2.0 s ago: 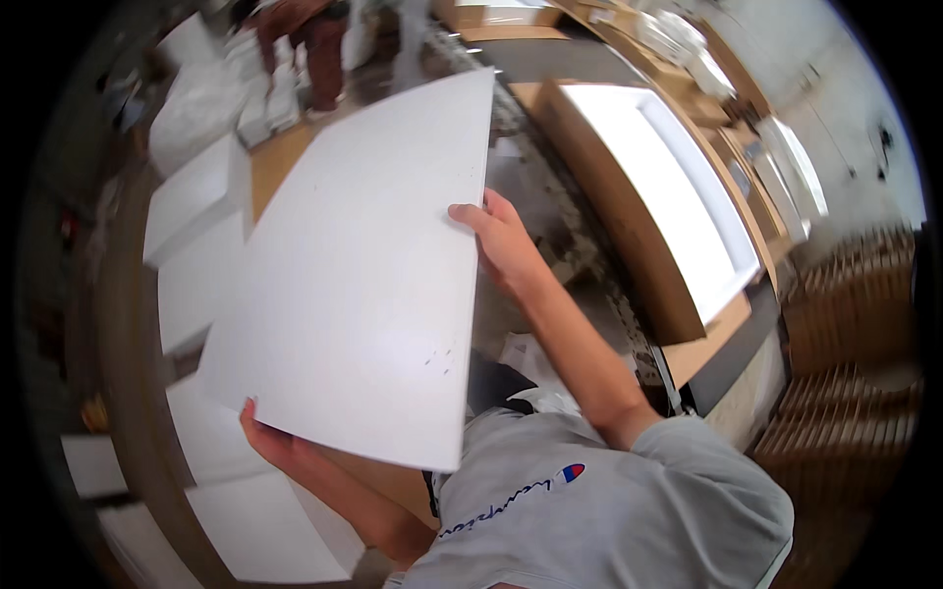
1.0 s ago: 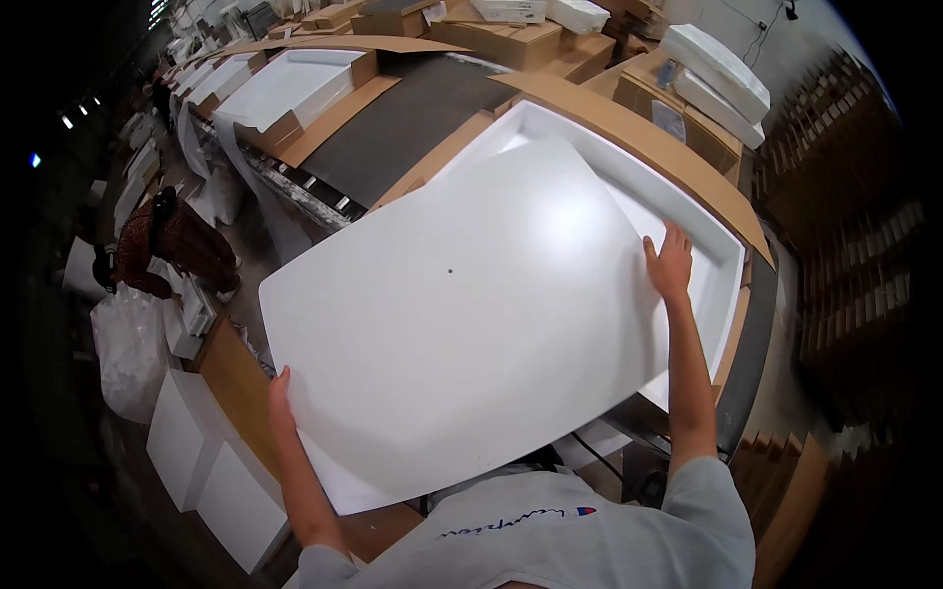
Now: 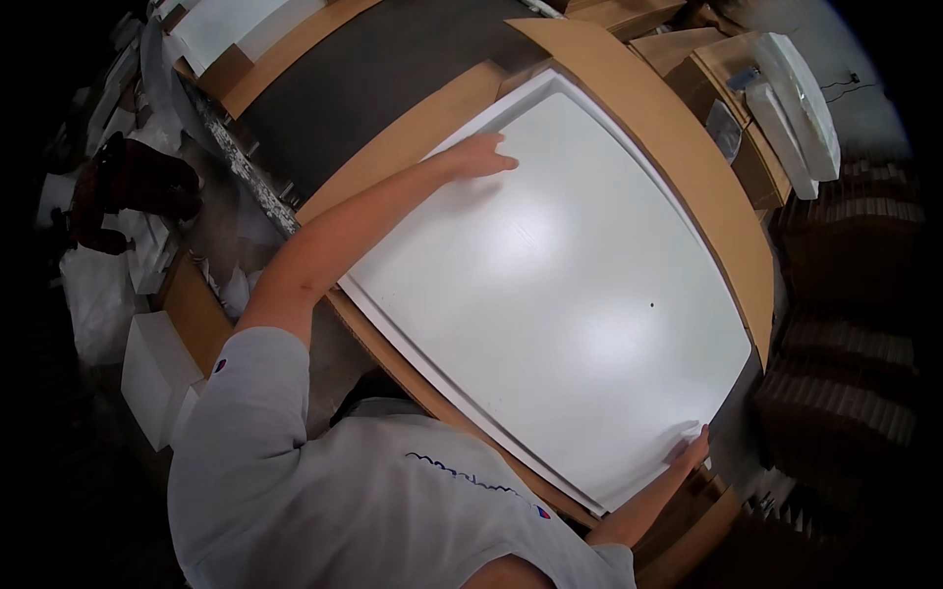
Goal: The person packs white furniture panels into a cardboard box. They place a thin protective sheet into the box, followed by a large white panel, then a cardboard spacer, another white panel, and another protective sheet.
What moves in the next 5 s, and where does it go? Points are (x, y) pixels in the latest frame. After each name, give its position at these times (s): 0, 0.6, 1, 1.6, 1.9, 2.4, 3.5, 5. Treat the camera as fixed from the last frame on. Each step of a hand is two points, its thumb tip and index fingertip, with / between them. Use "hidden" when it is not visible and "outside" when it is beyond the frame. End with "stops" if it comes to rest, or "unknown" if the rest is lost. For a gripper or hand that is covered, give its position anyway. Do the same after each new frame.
large white panel: (560, 294) (397, 259) stops
foam-lined cardboard box: (560, 287) (560, 287) (558, 294) (507, 291) (306, 257) stops
thin translucent foam sheet: hidden hidden hidden hidden hidden (329, 252) (338, 334) (230, 326)
translucent foam strip: hidden (284, 283) (284, 283) (284, 283) (284, 283) (257, 287) (258, 312) (188, 319)
left hand: (520, 167)/(505, 140) (319, 267)/(295, 244) (354, 282)/(315, 252) (343, 269)/(303, 241) (324, 289)/(333, 276) (298, 379)/(288, 370) (281, 348)/(290, 347) (236, 351)/(235, 350)
right hand: (705, 428)/(696, 428) (638, 356)/(671, 356) (687, 419)/(699, 432) (680, 377)/(685, 376) (438, 238)/(439, 219) (302, 290)/(305, 280) (391, 389)/(396, 381) (223, 380)/(223, 374)

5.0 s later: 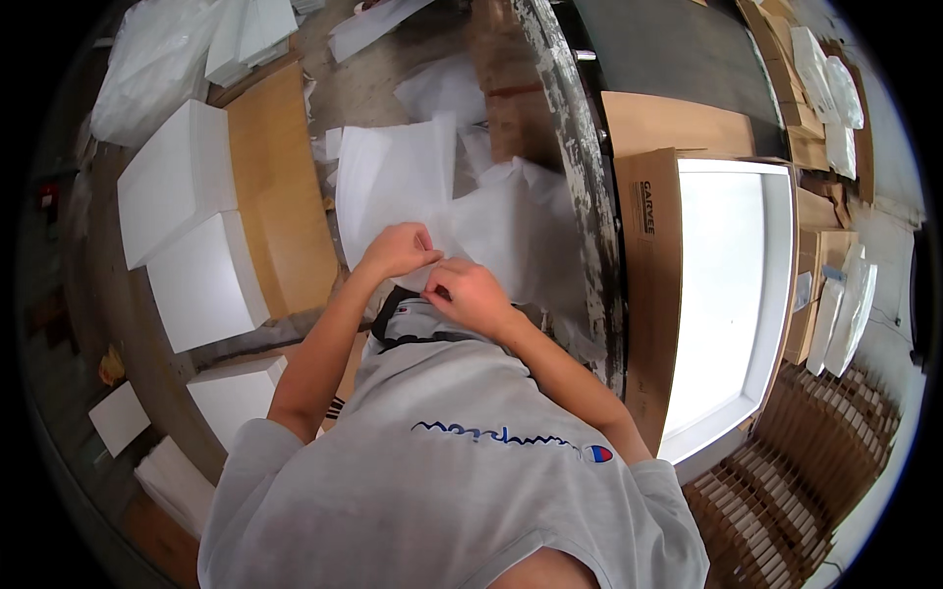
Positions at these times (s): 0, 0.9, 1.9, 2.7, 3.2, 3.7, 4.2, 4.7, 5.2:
thin translucent foam sheet: (486, 236) (431, 192) (533, 105) (686, 391) (600, 449) (576, 371) (578, 380) (568, 378) (590, 293)
translucent foam strip: (390, 177) (358, 189) (237, 154) (561, 154) (345, 28) (463, 203) (497, 217) (530, 237) (530, 237)
left hand: (438, 256)/(423, 248) (300, 191)/(316, 185) (171, 216)/(174, 204) (519, 93)/(525, 109) (330, 160)/(335, 168) (516, 193)/(531, 201) (487, 216)/(488, 218) (534, 311)/(529, 296) (622, 216)/(619, 210)
right hand: (430, 295)/(440, 290) (530, 166)/(528, 166) (786, 147)/(777, 135) (641, 582)/(647, 570) (454, 479)/(453, 474) (575, 416)/(569, 407) (596, 430)/(588, 422) (593, 412)/(591, 391) (616, 421)/(609, 387)

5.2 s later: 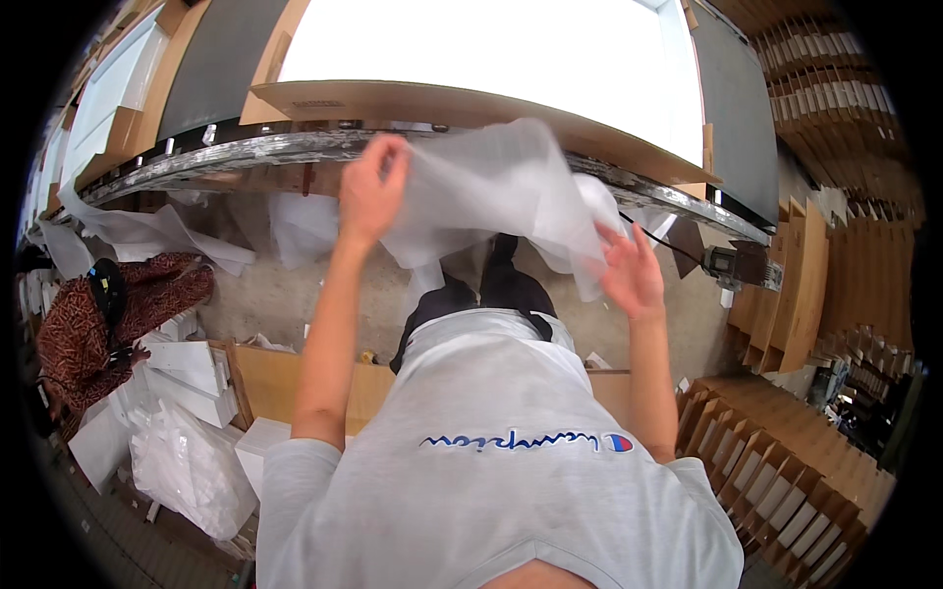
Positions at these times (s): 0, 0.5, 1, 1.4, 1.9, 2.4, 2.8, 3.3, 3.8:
thin translucent foam sheet: (494, 191) (374, 72) (471, 31) (467, 44) (425, 86) (430, 103) (424, 90) (416, 94) (385, 104)
right hand: (637, 227)/(597, 215) (568, 43)/(541, 14) unknown

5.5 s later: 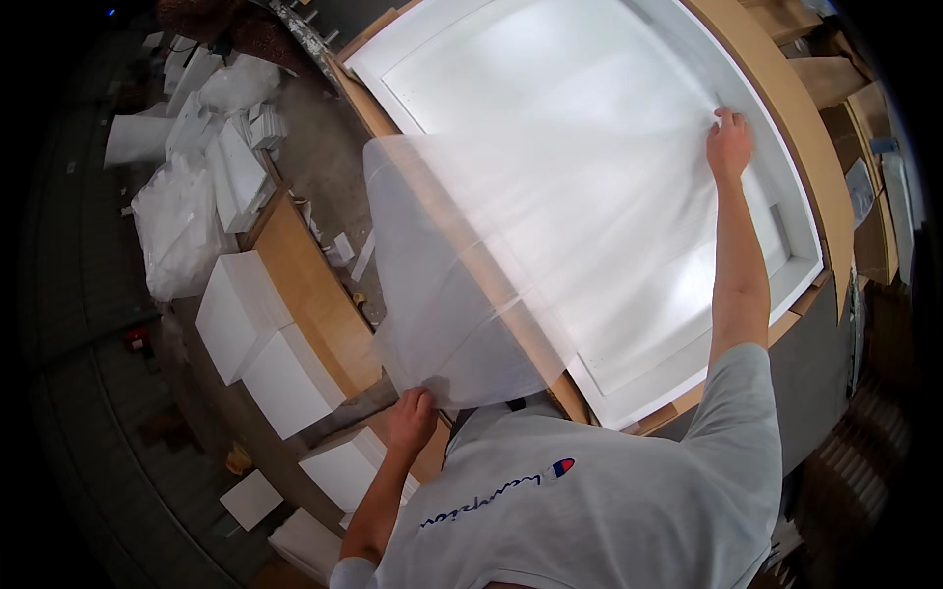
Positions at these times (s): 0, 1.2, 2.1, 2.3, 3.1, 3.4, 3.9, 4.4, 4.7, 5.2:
thin translucent foam sheet: (523, 250) (545, 193) (475, 159) stops
large white panel: (287, 383) (287, 383) (287, 383) (287, 383) (305, 398) (298, 390) (300, 393) (309, 403) (320, 405) (324, 402)
left hand: (433, 406)/(430, 397) (428, 246)/(396, 229) (370, 414)/(375, 415) (321, 395)/(324, 398) (319, 379)/(303, 388) (323, 380)/(310, 387) (322, 386)/(312, 386) (325, 399)/(316, 404) (334, 409)/(339, 417) (341, 413)/(343, 417)
right hand: (719, 124)/(720, 113) (672, 150)/(690, 125) (482, 376)/(486, 370) (545, 406)/(557, 401) (449, 377)/(458, 372) (441, 388)/(450, 384) (437, 377)/(448, 373) (429, 384)/(440, 380) (425, 383)/(434, 380) (410, 377)/(421, 371)

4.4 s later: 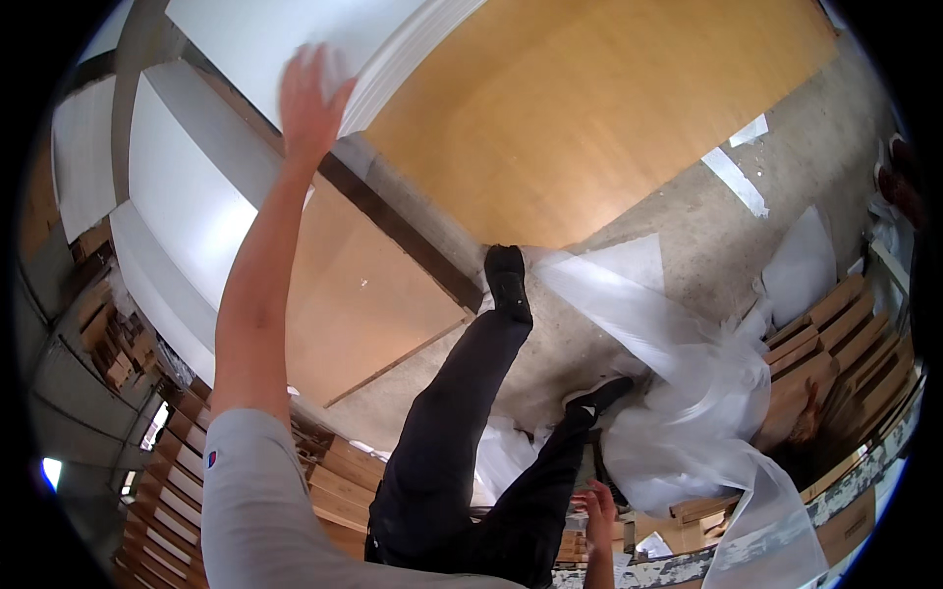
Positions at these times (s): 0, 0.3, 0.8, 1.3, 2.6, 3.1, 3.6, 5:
large white panel: (302, 37) (310, 60) (327, 68) (327, 62) (345, 31) hidden hidden hidden
left hand: (342, 79)/(312, 57) (323, 116)/(302, 121) (324, 140)/(310, 137) (304, 116)/(309, 135) (425, 147)/(425, 93) (183, 329)/(80, 194) unknown
right hand: (591, 493)/(589, 483) (588, 484)/(587, 474) (603, 482)/(605, 469) (592, 474)/(596, 461) (577, 505)/(576, 492) (590, 521)/(589, 506) (603, 468)/(597, 459) outside

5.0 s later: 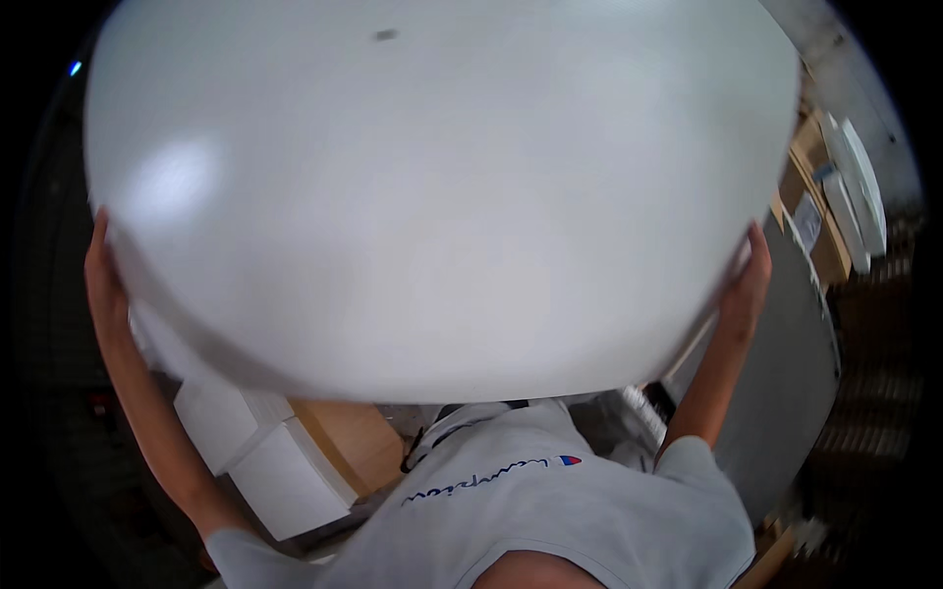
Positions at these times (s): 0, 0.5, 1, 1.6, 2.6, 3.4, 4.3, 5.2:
large white panel: (435, 177) (622, 80) (576, 90) (549, 141) (562, 101) (562, 101) hidden hidden
flat printed cardboard carton: hidden hidden hidden hidden hidden (728, 580) (728, 580) (686, 581)
left hand: (105, 217)/(123, 205) outside (478, 39)/(465, 48) (502, 72)/(501, 62) (428, 500)/(431, 502) (507, 409)/(499, 416) outside (769, 543)/(765, 533)
right hand: (756, 228)/(743, 217) (795, 247)/(783, 251) (721, 223)/(718, 235) (669, 229)/(680, 239) (495, 145)/(492, 134) (649, 583)/(654, 580) outside outside

